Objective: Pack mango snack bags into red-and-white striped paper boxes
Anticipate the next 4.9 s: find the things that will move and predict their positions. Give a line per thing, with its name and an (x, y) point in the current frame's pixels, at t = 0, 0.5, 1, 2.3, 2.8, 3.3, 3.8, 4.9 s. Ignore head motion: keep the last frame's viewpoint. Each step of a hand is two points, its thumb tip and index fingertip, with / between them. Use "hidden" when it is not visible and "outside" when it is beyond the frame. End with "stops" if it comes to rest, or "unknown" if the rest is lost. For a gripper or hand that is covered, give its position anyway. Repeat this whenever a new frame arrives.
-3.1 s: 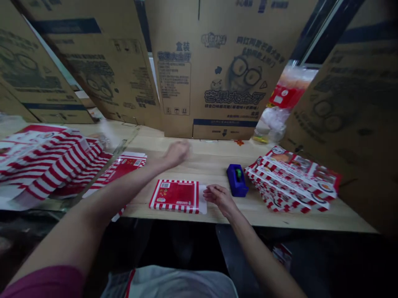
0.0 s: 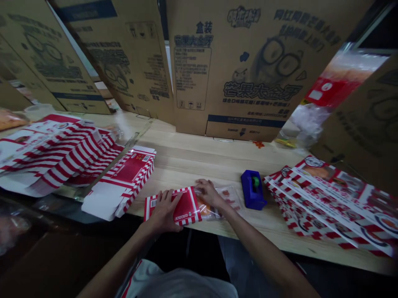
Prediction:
small red-and-white striped paper box: (174, 208) (173, 210) (176, 206) (189, 253) (186, 257) (189, 254) stops
left hand: (178, 226)/(181, 194) (178, 229)/(183, 194) (184, 221)/(184, 190) (182, 212)/(180, 205) (179, 217)/(180, 219) (180, 213)/(180, 215) (181, 212)/(179, 219) (195, 217)/(194, 218)
right hand: (198, 194)/(193, 191) (226, 189)/(226, 184) (201, 197)/(201, 192) (206, 217)/(207, 209) (199, 220)/(200, 225) (198, 217)/(203, 218) (200, 216)/(207, 221) (267, 199)/(264, 200)

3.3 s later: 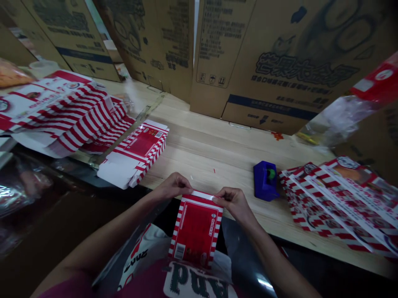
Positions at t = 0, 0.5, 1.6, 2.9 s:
small red-and-white striped paper box: (197, 229) (198, 230) (205, 228) (209, 236)
left hand: (194, 193)/(193, 195) (195, 193)/(192, 198) (208, 198)/(206, 200) (216, 203)/(212, 203)
right hand: (212, 200)/(216, 201) (214, 199)/(220, 205) (282, 192)/(277, 193) (229, 209)/(234, 213)

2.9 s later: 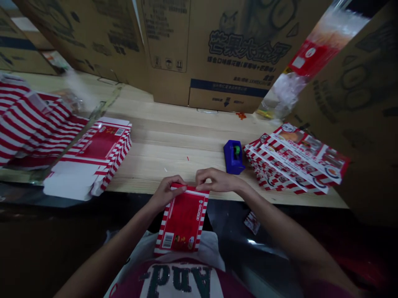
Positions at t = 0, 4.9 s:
right hand: (198, 189)/(204, 193) (126, 219)/(119, 216)

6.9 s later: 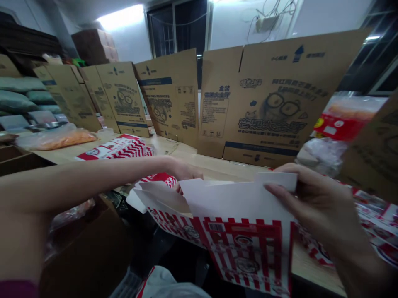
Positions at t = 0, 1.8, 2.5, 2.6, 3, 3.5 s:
large red-and-white carton with white flaps: (224, 223) (207, 207) (214, 216) (213, 216) (212, 216) (212, 219)
left hand: (199, 184)/(207, 183) (183, 189)/(181, 177) (198, 201)/(196, 182) (200, 203)/(198, 183) stops
right hand: (269, 183)/(271, 173) (200, 207)/(201, 201) (262, 198)/(266, 192) (249, 198)/(250, 187) (227, 208)/(237, 179) (243, 186)/(245, 181)

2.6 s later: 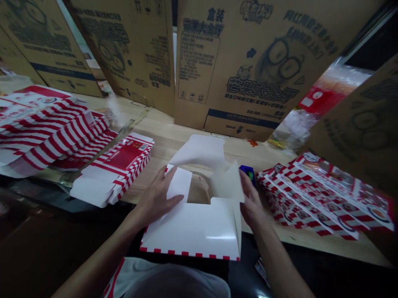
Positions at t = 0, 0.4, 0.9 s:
right hand: (241, 187)/(240, 169) (212, 195)/(225, 161) (234, 173)/(234, 162)

